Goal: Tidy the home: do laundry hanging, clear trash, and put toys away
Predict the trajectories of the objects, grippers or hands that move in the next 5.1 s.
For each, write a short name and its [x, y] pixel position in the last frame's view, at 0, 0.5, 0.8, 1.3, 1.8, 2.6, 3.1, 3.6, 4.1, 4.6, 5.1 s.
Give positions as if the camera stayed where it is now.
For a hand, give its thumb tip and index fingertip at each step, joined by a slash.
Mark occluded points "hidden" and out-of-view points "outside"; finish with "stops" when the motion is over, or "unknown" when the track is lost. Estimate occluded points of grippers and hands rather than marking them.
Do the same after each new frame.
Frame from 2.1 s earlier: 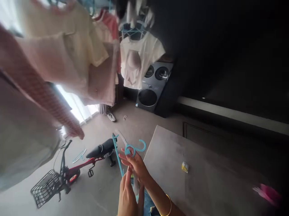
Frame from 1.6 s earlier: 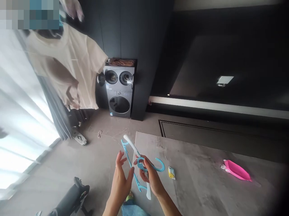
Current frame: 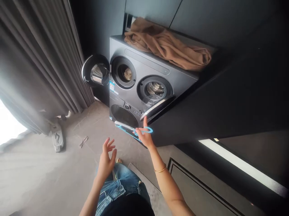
blue and white plastic hanger: [132, 130] [140, 98] [137, 100] [124, 118] [123, 129] [128, 134] [129, 137] [129, 138] [128, 140] stops
small round washer door, right-hinged: [157, 107] [156, 91] [156, 92] [148, 104] [148, 104] [148, 104] [148, 104] [148, 104] [148, 104] [148, 104] hidden
small round washer door, left-hinged: [96, 71] [96, 71] [96, 71] [108, 77] [125, 74] [125, 70] [125, 70] [125, 70] [125, 70] [125, 70] hidden
left hand: [115, 149]/[110, 139] [97, 118]/[94, 112] [86, 94]/[80, 87] [103, 85]/[95, 78] [129, 93]/[132, 84] [126, 110]/[126, 103] [126, 108]/[125, 103] [126, 111]/[126, 107] [134, 115]/[139, 113] [131, 117]/[136, 115] [121, 128]/[121, 131]
right hand: [136, 126]/[143, 117] [138, 95]/[147, 87] [136, 98]/[145, 91] [127, 113]/[136, 112] [128, 125]/[134, 124] [131, 132]/[131, 132] [133, 136]/[132, 135] [131, 137]/[130, 136] [131, 139]/[129, 138] [129, 139]/[128, 138] [128, 139]/[127, 138]

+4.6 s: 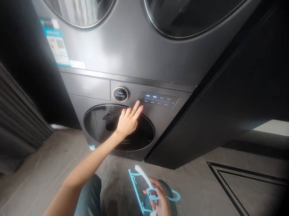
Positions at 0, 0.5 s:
left hand: [133, 118]/[142, 107] [119, 160]/[122, 170]

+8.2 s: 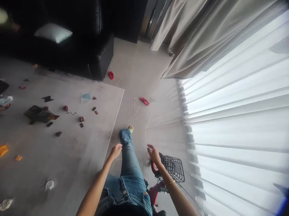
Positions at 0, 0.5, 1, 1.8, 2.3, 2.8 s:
white wire hanger: [136, 106] [136, 106] [138, 104] [173, 65] hidden hidden
left hand: [119, 147]/[121, 146] [125, 124]/[125, 124] [125, 115]/[126, 115] [167, 82]/[170, 88] [188, 40]/[187, 42] [186, 38]/[185, 42]
right hand: [146, 148]/[144, 145] [140, 113]/[140, 113] [136, 113]/[136, 113] [189, 67]/[182, 81] outside unknown

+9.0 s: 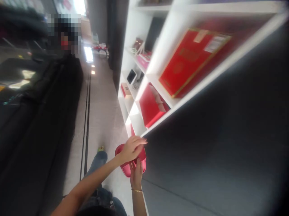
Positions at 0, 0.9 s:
red slipper: [140, 160] [111, 74]
red slipper: [124, 161] [104, 77]
left hand: [143, 146]/[149, 145] [108, 76]/[108, 78]
right hand: [137, 159]/[137, 155] [111, 74]/[111, 76]

